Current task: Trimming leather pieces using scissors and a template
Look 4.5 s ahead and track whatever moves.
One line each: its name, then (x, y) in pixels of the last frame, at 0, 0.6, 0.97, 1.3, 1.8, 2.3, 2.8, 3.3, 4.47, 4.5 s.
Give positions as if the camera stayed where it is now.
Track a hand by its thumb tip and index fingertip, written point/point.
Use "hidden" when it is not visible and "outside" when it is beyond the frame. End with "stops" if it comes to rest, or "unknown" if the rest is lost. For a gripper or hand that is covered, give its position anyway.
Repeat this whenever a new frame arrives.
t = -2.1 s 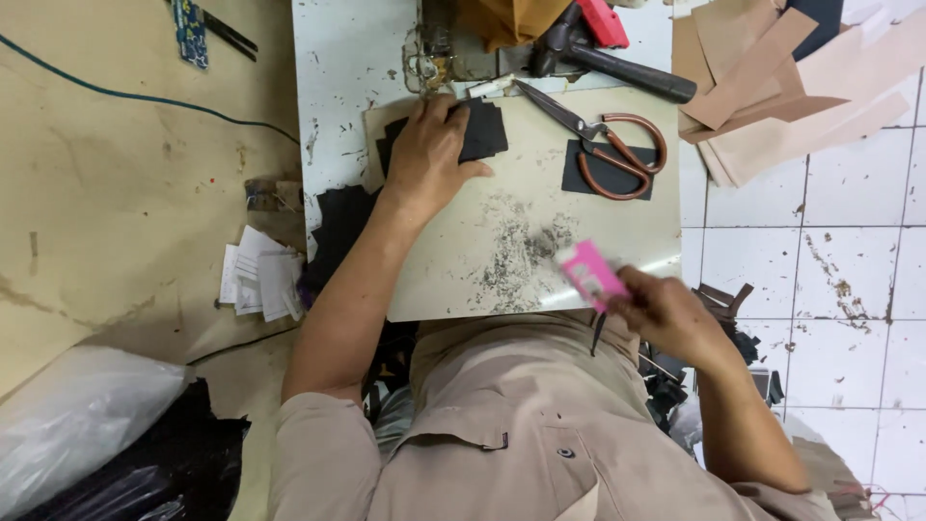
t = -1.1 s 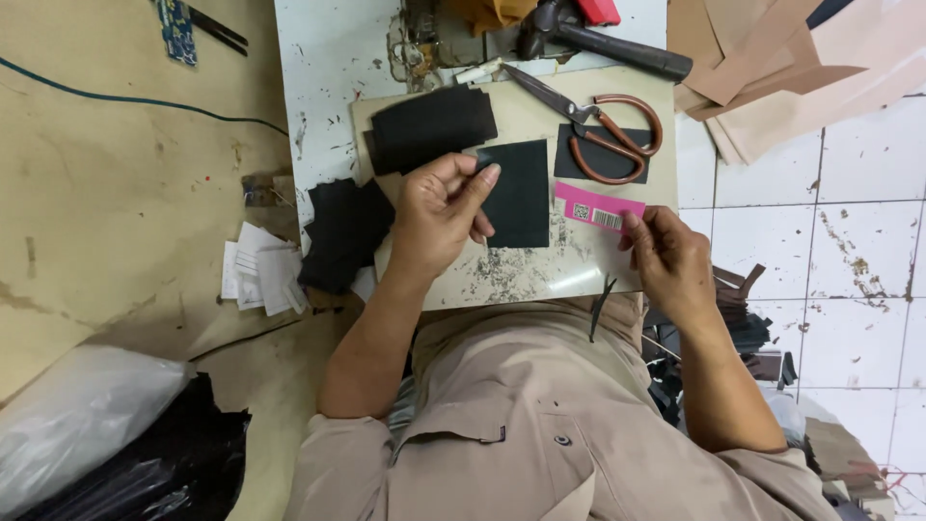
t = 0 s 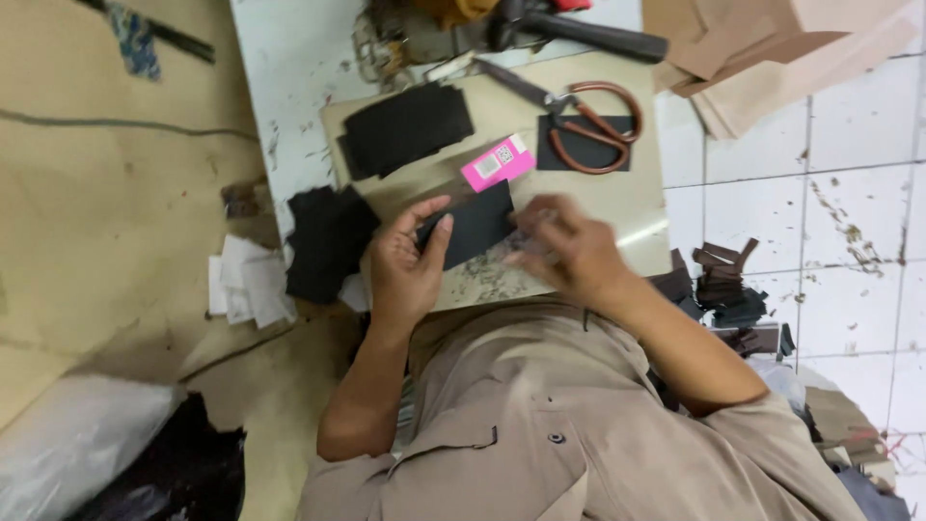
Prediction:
pink barcode card template: (498, 164) (472, 175) (538, 148) (605, 193) (613, 199) (603, 206) (598, 203) (597, 208) (610, 200) (610, 199)
black leather rectangle: (470, 226) (458, 255) (501, 240) (504, 234) (496, 220) (502, 227) (506, 217) (503, 215) (495, 220) (495, 219)
left hand: (446, 222)/(444, 197) (438, 235)/(429, 231) (475, 222)/(473, 220) (490, 221)/(484, 214) (506, 284)/(493, 242) (489, 232)/(469, 220) (487, 217)/(494, 204) (495, 217)/(493, 191) (478, 275)/(482, 225) (472, 270)/(483, 225)
right hand: (506, 255)/(526, 231) (508, 179)/(501, 147) (559, 176)/(567, 159) (589, 227)/(604, 203) (617, 205)/(605, 223) (617, 201)/(607, 210) (616, 210)/(637, 177) (627, 204)/(628, 201) (647, 208)/(656, 180) (648, 208)/(657, 181)

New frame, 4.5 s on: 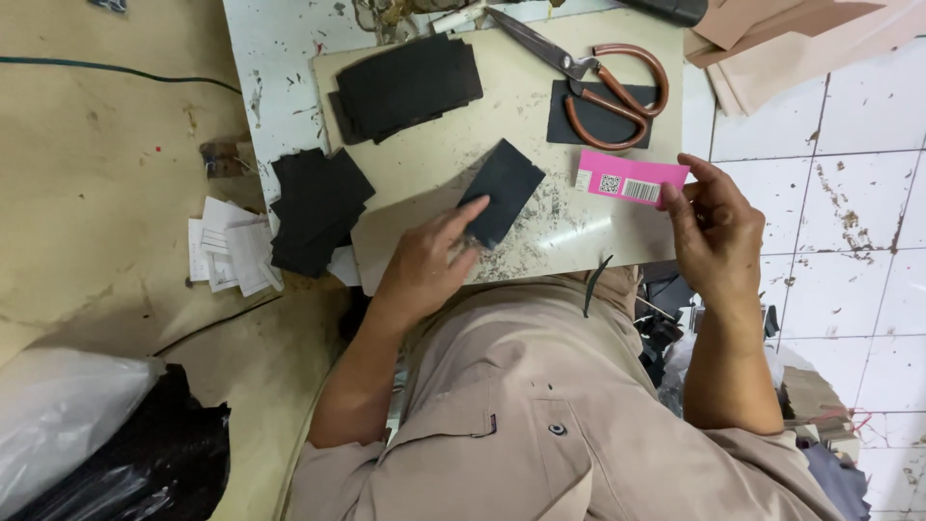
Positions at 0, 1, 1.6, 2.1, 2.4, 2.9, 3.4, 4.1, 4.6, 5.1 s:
pink barcode card template: (631, 178) (522, 201) (510, 193) stops
thin yellow marking stick: hidden hidden (562, 220) (559, 216) (559, 215) (558, 217) (557, 218) (559, 219) (559, 241) hidden
left hand: (473, 247)/(487, 199) (491, 250)/(481, 218) (486, 240)/(477, 206) (489, 238)/(478, 204) (489, 238)/(478, 204) (487, 239)/(476, 205) (486, 238)/(476, 204) (490, 239)/(479, 206) (501, 233)/(478, 201) (556, 240)/(540, 202)
right hand: (668, 189)/(680, 159) (555, 205)/(566, 167) (542, 197)/(553, 184) (542, 191)/(547, 178) (541, 188)/(545, 176) (541, 191)/(545, 180) (540, 192)/(546, 181) (545, 192)/(548, 181) (562, 216)/(550, 188) (631, 146)/(606, 151)

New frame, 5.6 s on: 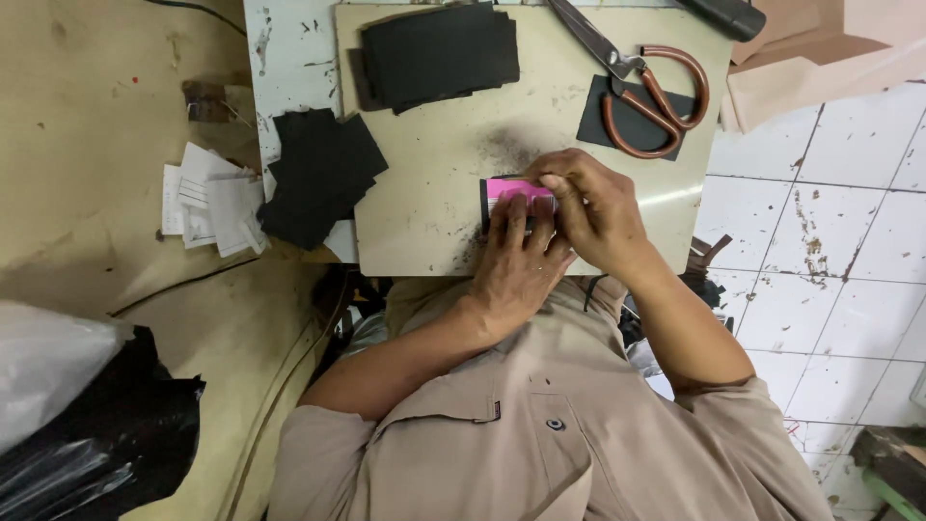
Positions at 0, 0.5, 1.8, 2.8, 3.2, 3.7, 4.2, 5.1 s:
pink barcode card template: (517, 190) (508, 189) (537, 191) (538, 186) (507, 148) stops
black leather rectangle: (518, 207) (507, 203) (536, 203) (555, 216) (546, 210) (559, 251) (586, 241) (564, 240)
copper-handled scissors: (622, 68) (622, 68) (622, 68) (622, 68) (622, 68) (632, 74) (608, 207) (570, 283)
thin yellow marking stick: hidden hidden hidden (606, 142) (621, 192) stops
left hand: (575, 246)/(566, 215) (573, 246)/(566, 216) (577, 250)/(569, 210) (517, 208)/(500, 167) (529, 221)/(462, 184) (525, 232)/(514, 213) (551, 242)/(498, 165) (549, 248)/(526, 197)
right hand: (545, 175)/(533, 178) (525, 178)/(520, 183) (582, 186)/(575, 189) (602, 175)/(584, 169) (642, 140)/(648, 102) (655, 122)/(650, 75) (567, 258)/(595, 212) (571, 333)/(550, 305)

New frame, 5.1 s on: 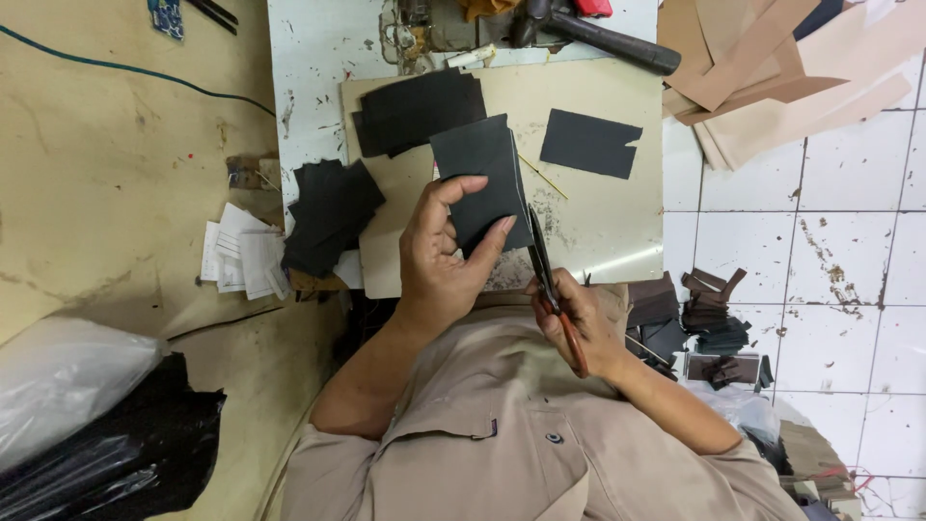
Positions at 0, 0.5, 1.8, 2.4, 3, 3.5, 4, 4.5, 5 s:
black leather rectangle: (482, 185) (483, 183) (489, 184) (486, 187) (484, 185) (507, 215) (506, 220) (512, 223) (523, 233)
left hand: (500, 226)/(474, 183) (502, 227)/(474, 182) (512, 228)/(483, 187) (511, 228)/(482, 185) (507, 227)/(481, 186) (521, 254)/(500, 212) (518, 260)/(497, 219) (526, 263)/(505, 224) (540, 268)/(517, 228)
right hand: (542, 317)/(527, 298) (542, 315)/(528, 291) (539, 310)/(533, 296) (533, 310)/(527, 292) (536, 309)/(528, 291) (551, 306)/(530, 287) (551, 305)/(531, 290) (552, 308)/(535, 297) (556, 296)/(543, 295)

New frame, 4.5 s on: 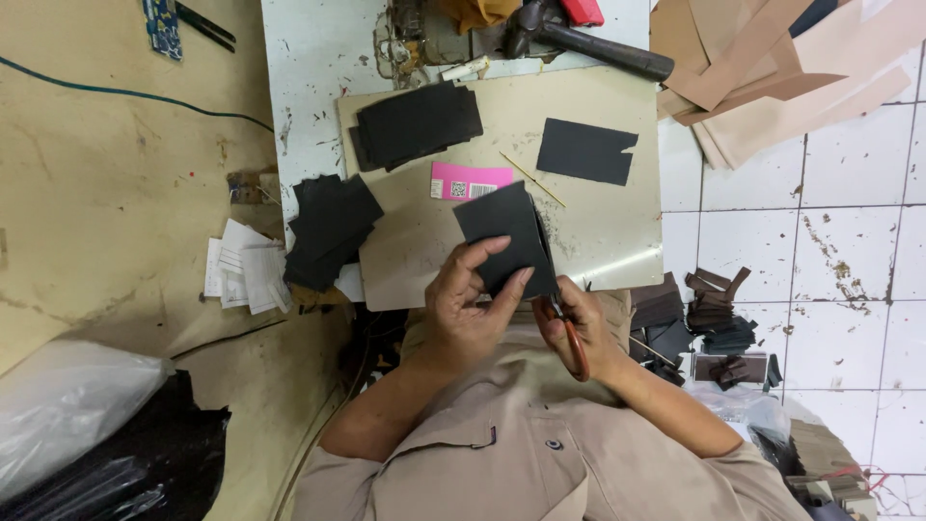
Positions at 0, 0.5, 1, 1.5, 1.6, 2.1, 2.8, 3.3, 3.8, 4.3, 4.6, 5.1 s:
pink barcode card template: (472, 179) (472, 179) (472, 179) (472, 179) (472, 179) (472, 179) (472, 179) (472, 179) (466, 187) (524, 191) (528, 255) (542, 172)
black leather rectangle: (505, 242) (515, 252) (517, 252) (412, 270) (387, 267) (294, 241) (305, 238) (333, 224) hidden hidden hidden hidden
copper-handled scissors: (551, 288) (558, 288) (563, 288) (620, 150) (613, 138) (581, 132) stops
thin yellow marking stick: (532, 179) (532, 179) (532, 179) (532, 179) (532, 179) (532, 179) hidden hidden (489, 190) (546, 219) hidden hidden
left hand: (522, 278)/(500, 240) (536, 282)/(512, 243) (538, 283)/(514, 244) (392, 274)/(365, 242) (367, 273)/(343, 243) (263, 247)/(260, 241) (335, 258)/(261, 224) (362, 248)/(298, 198) (414, 145)/(388, 101) (422, 132)/(400, 91) (420, 130)/(403, 90) (443, 156)/(445, 145)
right hand: (551, 321)/(534, 309) (554, 308)/(542, 307) (555, 310)/(543, 310) (617, 182)/(620, 139) (610, 166)/(611, 122) (559, 183)/(559, 156) (550, 203)/(549, 192) (556, 276)/(549, 271) (498, 206)/(490, 174) (547, 222)/(548, 211) (554, 286)/(552, 283) (552, 210)/(544, 195)

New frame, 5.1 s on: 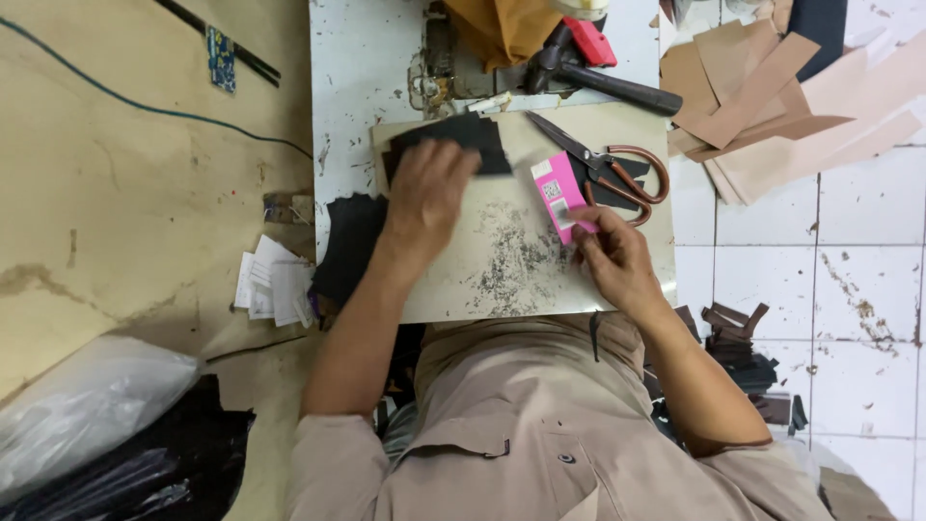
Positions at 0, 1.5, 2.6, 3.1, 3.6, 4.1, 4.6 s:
pink barcode card template: (563, 195) (550, 197) (597, 225) (614, 226) (526, 240) (525, 234) (524, 231)
black leather rectangle: (446, 145) (538, 237) (526, 246) (530, 250) (524, 244) stops
thin yellow marking stick: hidden hidden (619, 268) (592, 267) (565, 266) stops
left hand: (472, 180)/(474, 169) (517, 242)/(518, 232) (510, 252)/(502, 241) (508, 256)/(502, 243) (503, 286)/(498, 257) (502, 278)/(497, 250) (503, 276)/(500, 247)
right hand: (572, 232)/(564, 217) (551, 243)/(556, 249) (614, 246)/(621, 244) (642, 236)/(640, 249) (551, 246)/(565, 222) (551, 241)/(556, 231) (553, 239)/(555, 228)

